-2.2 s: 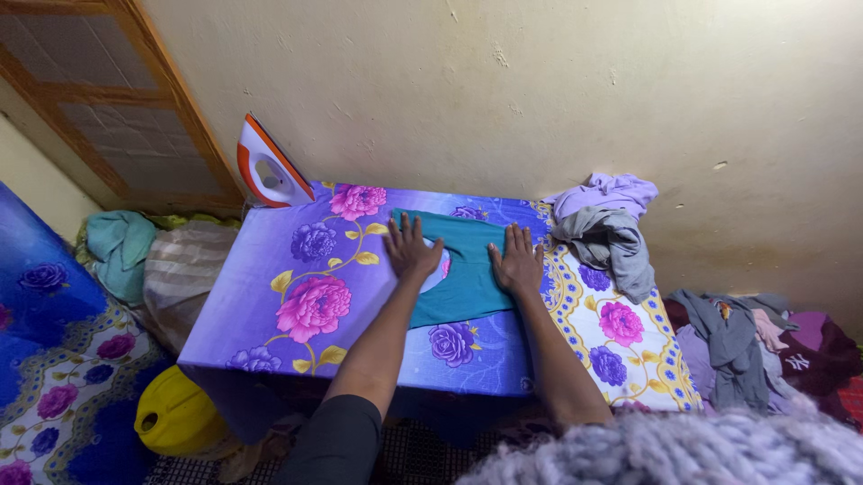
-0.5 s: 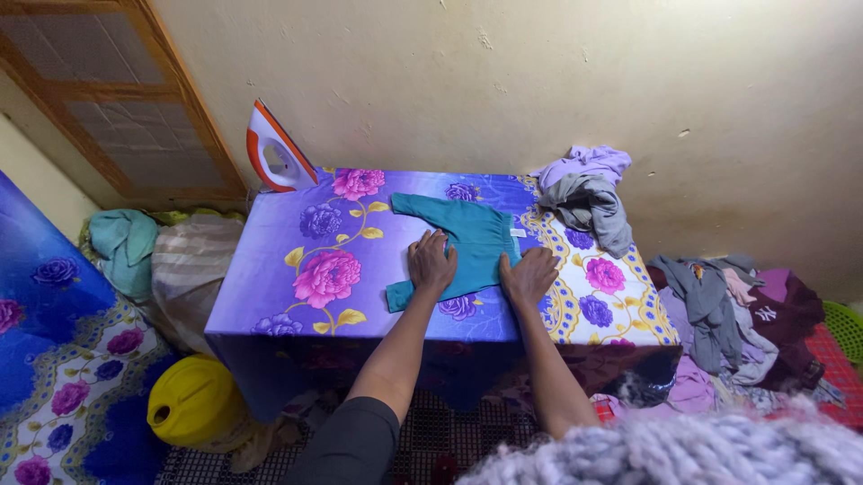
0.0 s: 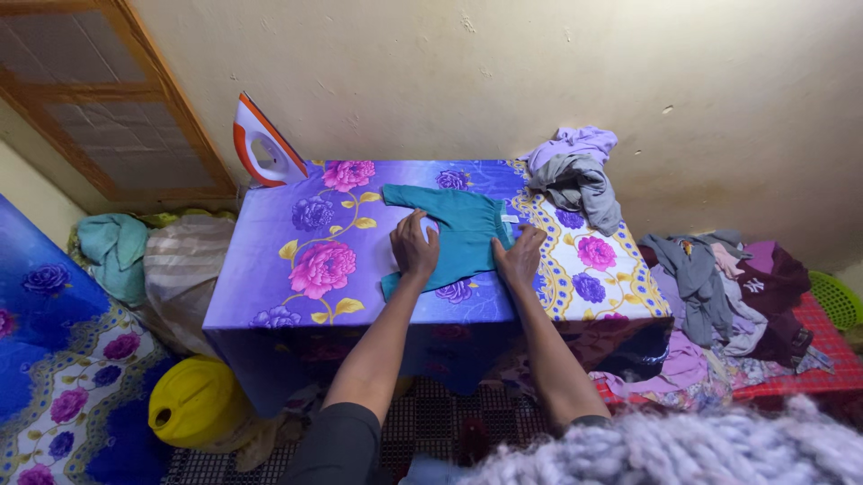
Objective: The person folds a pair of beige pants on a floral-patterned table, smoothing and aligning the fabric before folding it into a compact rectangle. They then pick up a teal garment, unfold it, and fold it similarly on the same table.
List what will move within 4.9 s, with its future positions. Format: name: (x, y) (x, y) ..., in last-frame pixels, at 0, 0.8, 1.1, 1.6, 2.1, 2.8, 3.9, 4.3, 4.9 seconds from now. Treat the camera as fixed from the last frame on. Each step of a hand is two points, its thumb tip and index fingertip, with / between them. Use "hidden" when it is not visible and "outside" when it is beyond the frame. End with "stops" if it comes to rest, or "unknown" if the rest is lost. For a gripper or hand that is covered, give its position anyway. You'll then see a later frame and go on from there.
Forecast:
small teal pants: (467, 233) (469, 234) (535, 211) (492, 213) (457, 230) (460, 237) (443, 227) (447, 226) (463, 223)
left hand: (428, 228)/(422, 213) (418, 205)/(412, 191) (404, 202)/(401, 192) (398, 219)/(392, 214) (420, 239)/(399, 239) (419, 219)/(403, 220) (407, 208)/(397, 214) (409, 209)/(392, 202) (456, 214)/(435, 189)
right hand: (494, 240)/(522, 229) (498, 212)/(492, 210) (573, 172)/(576, 164) (433, 215)/(440, 192) (478, 234)/(478, 226) (512, 210)/(516, 219) (449, 203)/(469, 182) (458, 201)/(479, 180) (475, 193)/(490, 177)

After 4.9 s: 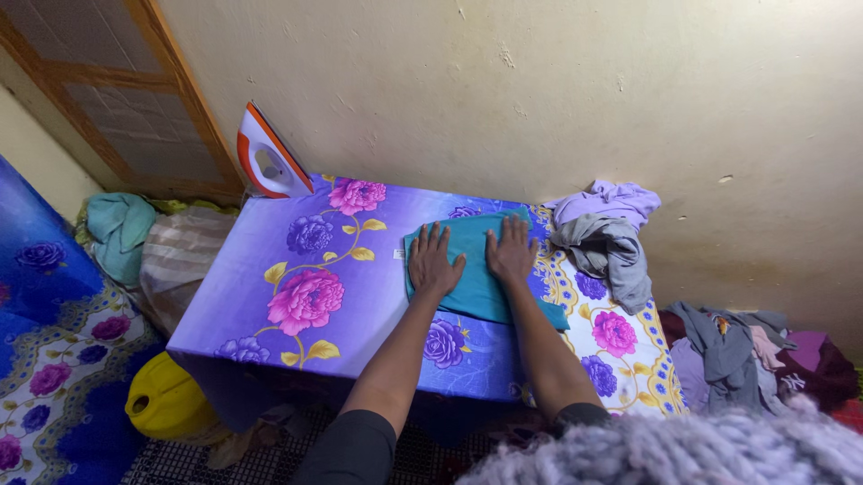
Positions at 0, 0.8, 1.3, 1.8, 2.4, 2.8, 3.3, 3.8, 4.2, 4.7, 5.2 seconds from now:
small teal pants: (472, 264) (467, 264) (470, 264) (469, 265) (467, 268) (472, 276) (473, 293) (465, 302) (462, 299) (457, 296) (479, 284)
left hand: (464, 256)/(445, 225) (466, 256)/(443, 221) (467, 257)/(443, 223) (466, 257)/(443, 224) (468, 266)/(446, 231) (467, 278)/(446, 242) (467, 291)/(445, 254) (448, 267)/(433, 247) (440, 300)/(428, 272) (440, 292)/(428, 271) (425, 264)/(406, 254)
right hand: (489, 234)/(508, 217) (476, 217)/(479, 210) (479, 217)/(483, 212) (494, 210)/(495, 211) (635, 271)/(627, 269) (716, 318)/(713, 310) (696, 293)/(681, 292) (580, 272)/(572, 280) (446, 296)/(462, 271) (461, 279)/(481, 255) (501, 261)/(527, 242)

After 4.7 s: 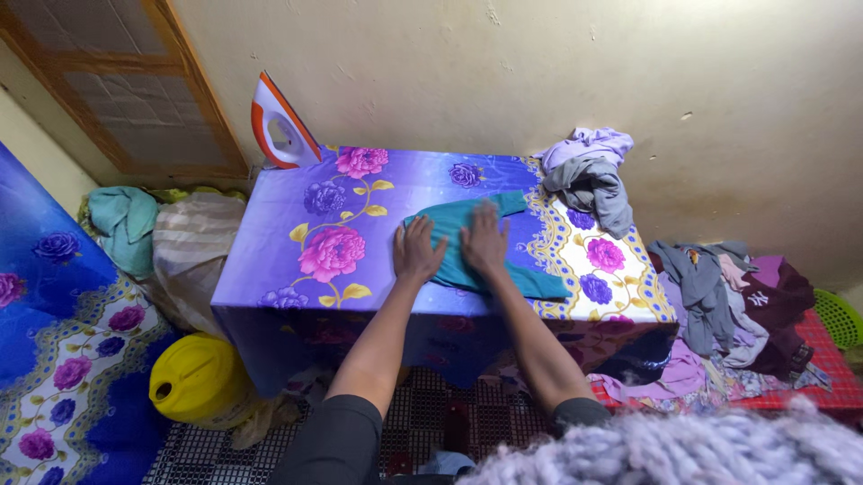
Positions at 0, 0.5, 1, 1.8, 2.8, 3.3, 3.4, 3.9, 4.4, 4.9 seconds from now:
small teal pants: (460, 244) (478, 232) (467, 209) (464, 195) (465, 201) (468, 200) (468, 196) (464, 214) stops
left hand: (445, 239)/(431, 223) (429, 216)/(409, 209) (425, 200)/(417, 201) (435, 223)/(419, 213) (447, 236)/(443, 234) (448, 236)/(439, 230) (449, 236)/(440, 226) (434, 237)/(426, 242) (435, 253)/(433, 247) (442, 244)/(429, 244)
right hand: (461, 227)/(478, 204) (496, 209)/(518, 190) (473, 182)/(473, 162) (448, 223)/(458, 200) (523, 238)/(535, 225) (521, 233)/(527, 225) (515, 234)/(516, 223) (529, 226)/(532, 239) (518, 240)/(525, 240) (523, 249)/(529, 250)

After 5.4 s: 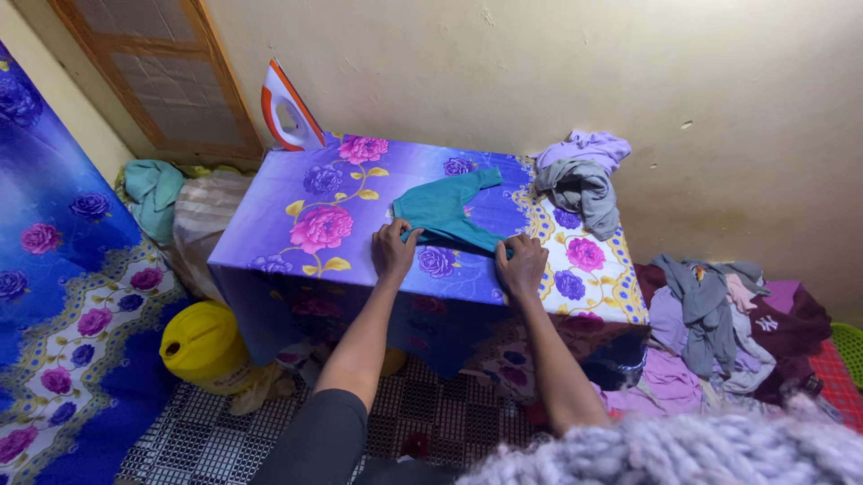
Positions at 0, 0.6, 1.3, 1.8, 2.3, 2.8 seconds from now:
small teal pants: (448, 212) (500, 216) (691, 182) (724, 169) (730, 171) (751, 171)
left hand: (422, 230)/(407, 232) (529, 190)/(518, 186) (660, 174)/(649, 149) (691, 158)/(680, 152) (680, 139)/(671, 136) (728, 140)/(729, 133)
right hand: (499, 244)/(506, 247) (504, 210)/(505, 184) (750, 112)/(734, 128) (781, 108)/(764, 117) (784, 105)/(766, 116) (799, 107)/(780, 120)

